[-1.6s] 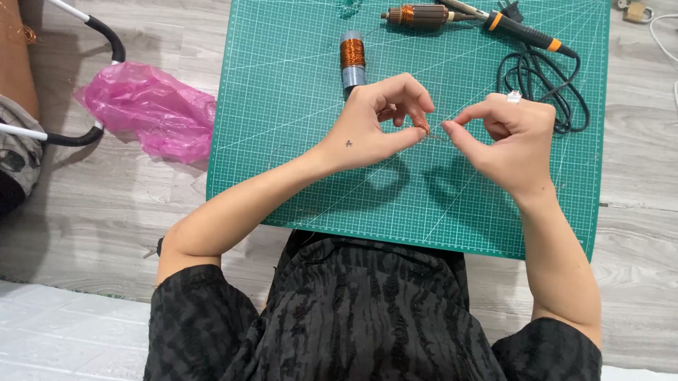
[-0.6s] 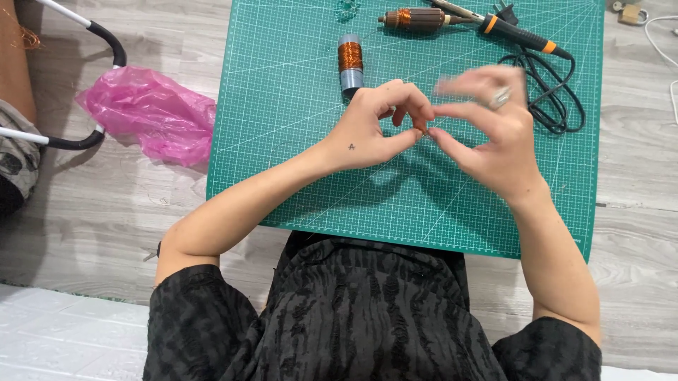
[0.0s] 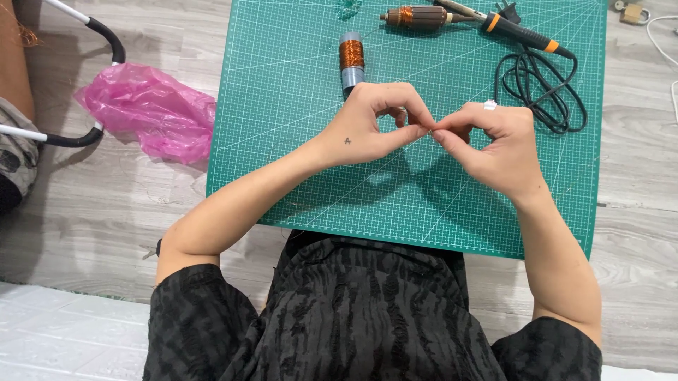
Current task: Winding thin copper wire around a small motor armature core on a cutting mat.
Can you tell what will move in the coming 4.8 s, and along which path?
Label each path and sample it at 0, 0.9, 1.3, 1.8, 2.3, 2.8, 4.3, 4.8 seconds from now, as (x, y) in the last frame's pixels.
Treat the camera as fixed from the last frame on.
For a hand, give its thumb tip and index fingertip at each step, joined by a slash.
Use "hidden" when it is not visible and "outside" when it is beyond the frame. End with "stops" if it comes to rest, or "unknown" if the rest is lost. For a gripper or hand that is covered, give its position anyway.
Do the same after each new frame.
thin copper wire strand: (432, 130) (435, 131) (438, 121) (449, 127) (449, 100) (441, 100) (454, 115) (436, 98)
left hand: (424, 125)/(432, 125) (419, 117)/(420, 134) (422, 118)/(428, 117) (419, 115)/(424, 112) (396, 103)/(401, 103) (404, 97)/(408, 95) (408, 104)/(409, 104) (392, 85)/(396, 88)
right hand: (437, 131)/(436, 132) (448, 110)/(441, 112) (446, 115)/(450, 117) (476, 110)/(479, 106) outside/(677, 39) (617, 103)/(618, 86) (671, 79)/(640, 100) unknown

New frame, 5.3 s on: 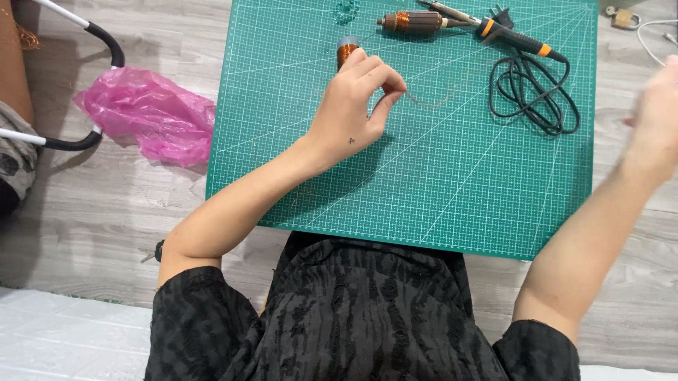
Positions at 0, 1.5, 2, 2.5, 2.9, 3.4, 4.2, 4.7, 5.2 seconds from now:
thin copper wire strand: (444, 101) (441, 98) (420, 73) (443, 83) (431, 84) (441, 90) (442, 93) (443, 99) (436, 94)
left hand: (395, 92)/(400, 92) (394, 91)/(398, 92) (388, 65)/(393, 65) (401, 73)/(404, 73) (398, 62)/(403, 64) (406, 74)/(410, 80) (409, 80)/(415, 87) (425, 98)/(399, 99) (403, 90)/(413, 82)
right hand: (663, 56)/(637, 97) (660, 126)/(669, 142) unknown

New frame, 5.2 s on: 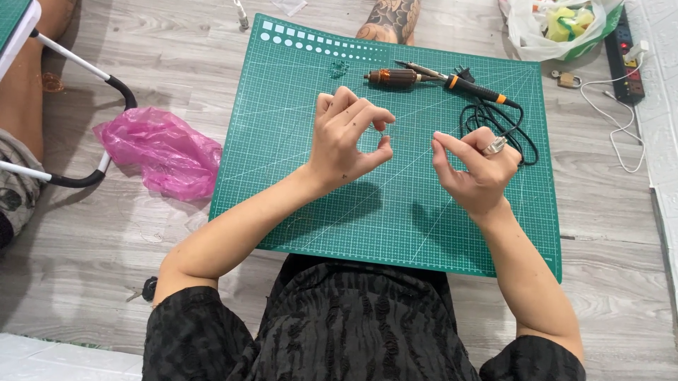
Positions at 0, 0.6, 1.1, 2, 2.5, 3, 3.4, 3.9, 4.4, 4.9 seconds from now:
thin copper wire strand: (411, 131) (412, 129) (417, 127) (413, 137) (407, 147) (408, 144) (409, 146) (401, 149) (407, 144) (415, 146)
left hand: (384, 128)/(392, 121) (386, 129)/(394, 122) (388, 122)/(397, 120) (400, 151)/(404, 130) (401, 144)/(404, 131) (406, 148)/(406, 133) (401, 138)/(400, 126) (402, 145)/(407, 122) (402, 143)/(409, 126) (407, 164)/(414, 130)
right hand: (439, 135)/(435, 133) (454, 126)/(451, 126) (449, 126)/(446, 126) (444, 133)/(425, 134) (427, 152)/(412, 154) (426, 145)/(411, 126) (427, 145)/(417, 148) (414, 154)/(397, 159) (419, 151)/(404, 147) (431, 138)/(421, 135)

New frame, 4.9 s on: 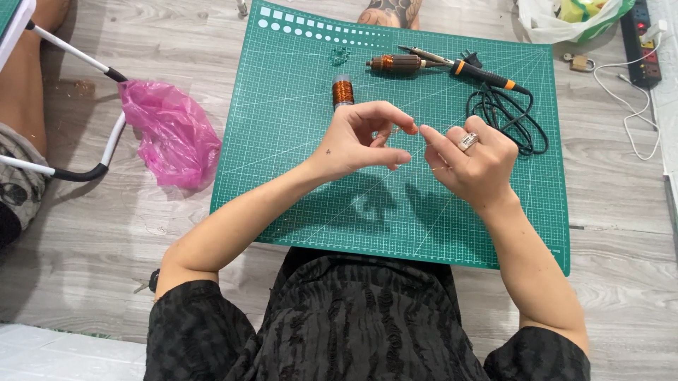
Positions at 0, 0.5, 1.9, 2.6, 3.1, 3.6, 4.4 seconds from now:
thin copper wire strand: (417, 138) (413, 140) (420, 127) (425, 114) (408, 136) (409, 139) (415, 133)
left hand: (409, 157)/(415, 121) (407, 159)/(421, 116) (412, 144)/(423, 157) (409, 157)/(423, 170) (416, 143)/(420, 113) (411, 142)/(408, 132) (402, 131)/(405, 127)
right hand: (433, 129)/(423, 126) (439, 127)/(433, 130) (431, 124)/(449, 110) (440, 120)/(439, 128) (422, 139)/(422, 144) (417, 138)/(413, 140) (427, 135)/(424, 134)

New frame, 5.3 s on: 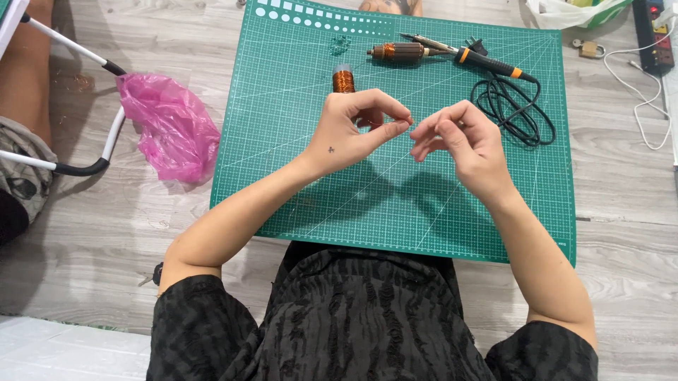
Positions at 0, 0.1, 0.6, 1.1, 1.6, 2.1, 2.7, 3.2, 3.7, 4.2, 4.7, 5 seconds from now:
thin copper wire strand: (415, 125) (414, 124) (416, 121) (421, 136) (421, 133) (430, 101) (427, 88) (427, 120) (419, 125) (419, 132) stops
left hand: (404, 122)/(409, 114) (405, 125)/(407, 115) (401, 117)/(405, 111) (395, 116)/(397, 111) (376, 112)/(401, 124) (376, 123)/(410, 99) (389, 105)/(411, 86) (401, 114)/(425, 100) (409, 126)/(418, 112) (409, 134)/(416, 114) (412, 134)/(419, 119) (415, 139)/(421, 126)
right hand: (442, 121)/(437, 134) (441, 121)/(437, 137) (442, 122)/(438, 133) (435, 144)/(436, 147) (439, 140)/(442, 151) (472, 110)/(470, 116) (420, 160)/(419, 140) (427, 124)/(422, 124) (428, 129)/(432, 139) (425, 134)/(428, 145) (433, 133)/(436, 144) (437, 129)/(439, 144)

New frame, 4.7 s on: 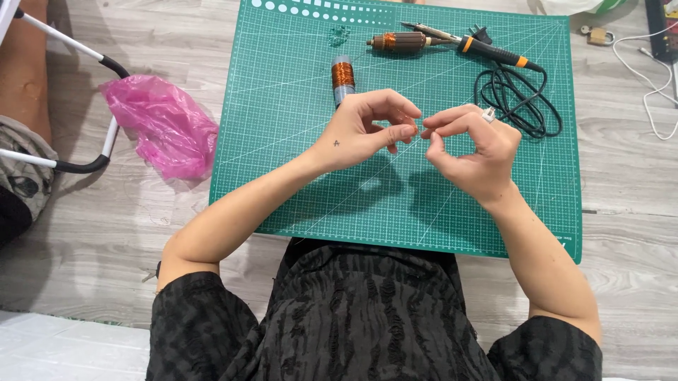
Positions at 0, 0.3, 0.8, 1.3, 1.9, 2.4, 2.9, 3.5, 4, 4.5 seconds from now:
thin copper wire strand: (421, 129) (421, 130) (426, 127) (417, 131) (424, 120) (428, 117) (421, 84) (434, 93) (421, 117) (425, 124)
left hand: (413, 127)/(420, 112) (415, 133)/(421, 119) (407, 116)/(418, 112) (402, 108)/(411, 103) (407, 113)/(413, 98) (407, 118)/(414, 103) (399, 117)/(396, 78) (387, 124)/(399, 88) (418, 137)/(422, 92) (407, 127)/(406, 93)
right hand: (434, 126)/(437, 138) (438, 122)/(440, 138) (440, 120)/(445, 136) (434, 131)/(433, 146) (446, 122)/(451, 136) (465, 116)/(474, 127) (488, 102)/(501, 103) (483, 105)/(501, 106) (433, 126)/(438, 131) (439, 120)/(441, 124)

